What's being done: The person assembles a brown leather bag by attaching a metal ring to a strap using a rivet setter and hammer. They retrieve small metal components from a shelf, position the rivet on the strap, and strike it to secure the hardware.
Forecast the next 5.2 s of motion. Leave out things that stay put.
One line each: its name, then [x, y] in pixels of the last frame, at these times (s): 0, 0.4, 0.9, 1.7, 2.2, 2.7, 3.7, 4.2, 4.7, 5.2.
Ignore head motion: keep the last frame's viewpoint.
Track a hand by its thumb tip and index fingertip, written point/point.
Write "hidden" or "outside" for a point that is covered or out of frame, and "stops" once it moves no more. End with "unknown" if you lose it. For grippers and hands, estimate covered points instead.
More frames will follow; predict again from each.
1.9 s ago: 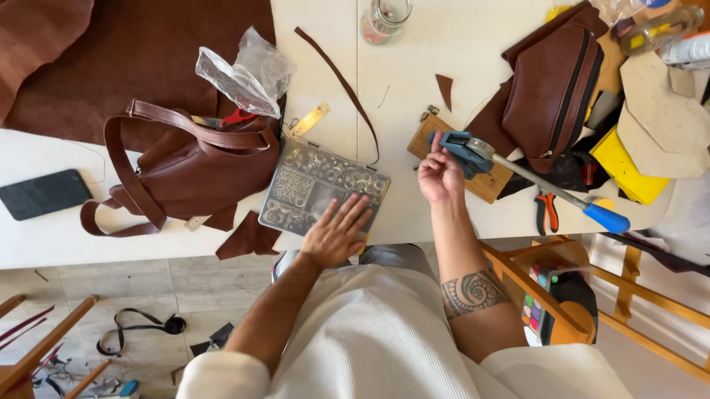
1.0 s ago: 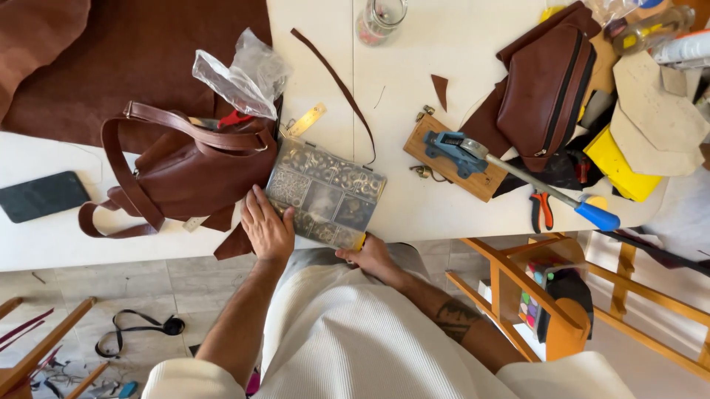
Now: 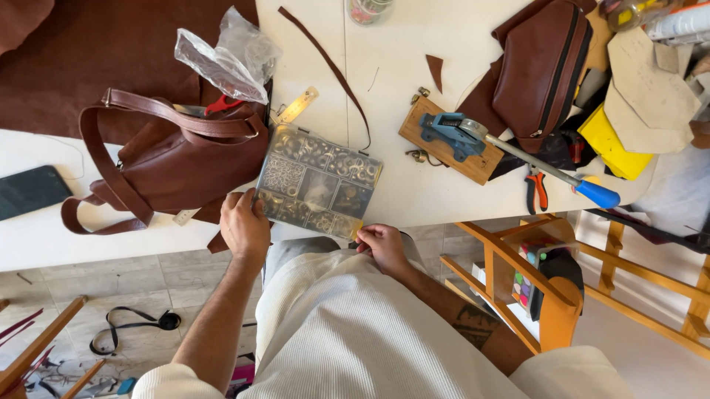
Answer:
clear plastic hardware organizer box: [319, 183] [318, 181] [317, 182] [316, 182] [316, 182] [317, 182] [317, 182] [319, 182] [332, 211] outside
left hand: [262, 203]/[254, 192] [269, 209]/[261, 207] [283, 216]/[267, 216] [280, 221]/[248, 213] [281, 218]/[253, 209] [277, 217]/[253, 211] [285, 216]/[247, 203] [287, 195]/[257, 178] [290, 243]/[262, 225] [297, 249]/[285, 223]
right hand: [357, 231]/[357, 231] [349, 233]/[359, 234] [340, 231]/[350, 231] [352, 241]/[360, 231] [351, 238]/[345, 227] [344, 249]/[338, 223] [347, 237]/[354, 234] [348, 202]/[359, 194] [380, 216]/[379, 208] outside

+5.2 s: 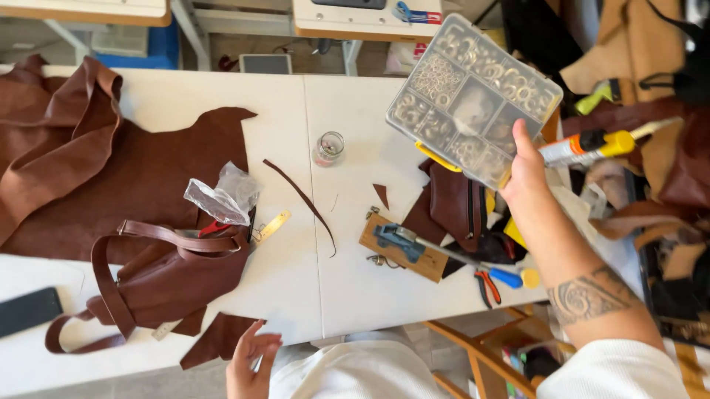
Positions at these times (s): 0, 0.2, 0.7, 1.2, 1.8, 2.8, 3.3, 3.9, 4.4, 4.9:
clear plastic hardware organizer box: [475, 102] [435, 111] [401, 126] [391, 148] stops
brown leather bag with long strap: [175, 283] [175, 283] [175, 283] [175, 283] [170, 280] outside [360, 321] [375, 297] [367, 303] [348, 311]
left hand: [273, 346]/[264, 322] [286, 362]/[272, 344] outside/[285, 387] [285, 389]/outside [133, 244]/[124, 228] outside/[239, 394] [346, 313]/[358, 295] [373, 289]/[377, 282] [364, 298]/[367, 286] [334, 307]/[349, 288]
right hand: [518, 119]/[506, 124] [469, 111]/[463, 115] [427, 120]/[436, 135] [446, 90]/[446, 85] [362, 382]/[369, 368] [317, 367]/[299, 375] [362, 335]/[361, 314] [369, 295]/[369, 295] [380, 302]/[380, 302] [351, 302]/[365, 288]

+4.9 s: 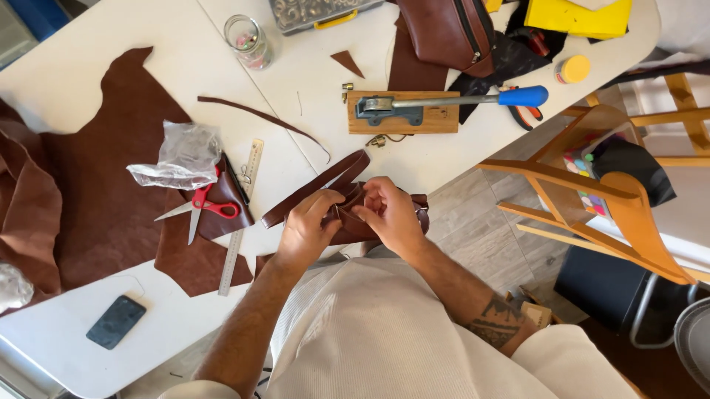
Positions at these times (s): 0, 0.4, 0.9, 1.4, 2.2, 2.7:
left hand: [341, 221]/[345, 199] [340, 223]/[341, 209] [352, 240]/[345, 219] [344, 228]/[349, 213] [344, 218]/[346, 200] [341, 214]/[344, 204]
right hand: [356, 210]/[365, 189] [349, 220]/[349, 201] [353, 216]/[355, 206] [349, 222]/[354, 216] [350, 209]/[353, 202] [349, 208]/[349, 202]

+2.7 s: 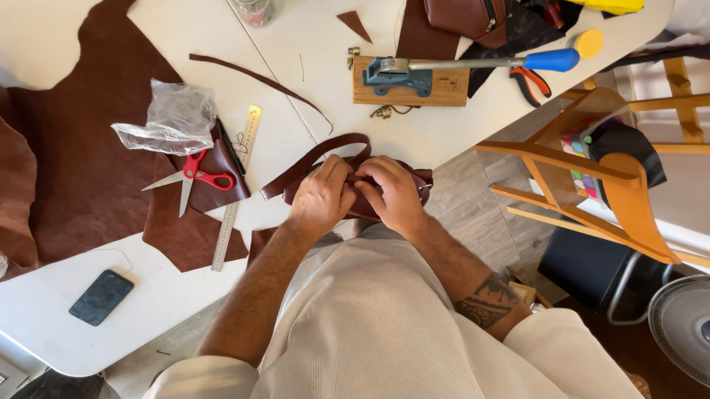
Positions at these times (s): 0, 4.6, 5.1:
brown leather bag with long strap: [358, 194] hidden [351, 179]
blue lever rivet press on wooden base: [402, 80] [422, 54] [415, 59]
right hand: [357, 179]/[357, 173] [509, 33]/[499, 26] unknown

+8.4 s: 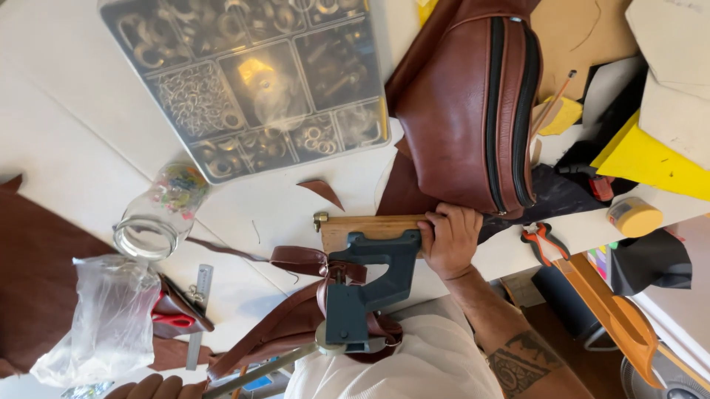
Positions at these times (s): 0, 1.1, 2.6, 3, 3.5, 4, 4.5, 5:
brown leather bag with long strap: [294, 330] [294, 330] [328, 296] [321, 296] [333, 278] [322, 279] [322, 311] outside
blue lever rivet press on wooden base: [372, 272] [371, 260] [387, 292] [383, 272] [380, 279] [377, 251] [380, 235] [380, 235]
right hand: [424, 219]/[430, 214] [428, 222]/[435, 220] [484, 387]/[469, 381] [476, 366]/[459, 350] [465, 385]/[452, 381] [463, 352]/[454, 341] [382, 375]/[380, 361] outside

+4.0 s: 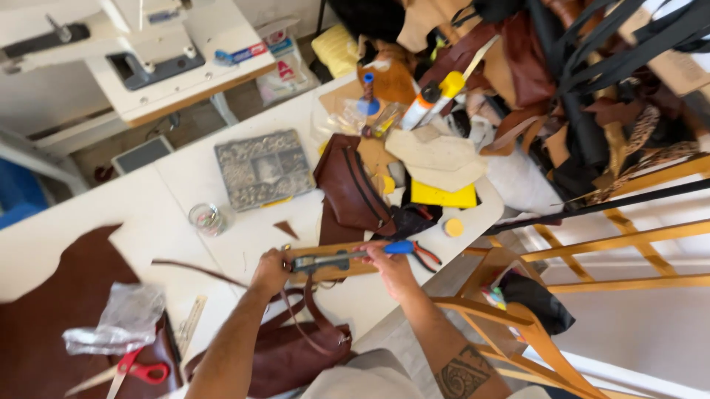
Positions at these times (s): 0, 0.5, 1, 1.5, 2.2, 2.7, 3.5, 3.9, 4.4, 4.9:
brown leather bag with long strap: [288, 355] [290, 360] [271, 371] [248, 369] [246, 375] [260, 369] [259, 363] [239, 391] [238, 386] [227, 392]
left hand: [289, 268]/[289, 266] [266, 327]/[268, 321] outside outside outside outside outside outside outside outside
right hand: [367, 250]/[362, 248] [336, 311]/[334, 305] outside/[294, 398] outside outside [320, 374]/[318, 354] [458, 238]/[438, 239] unknown

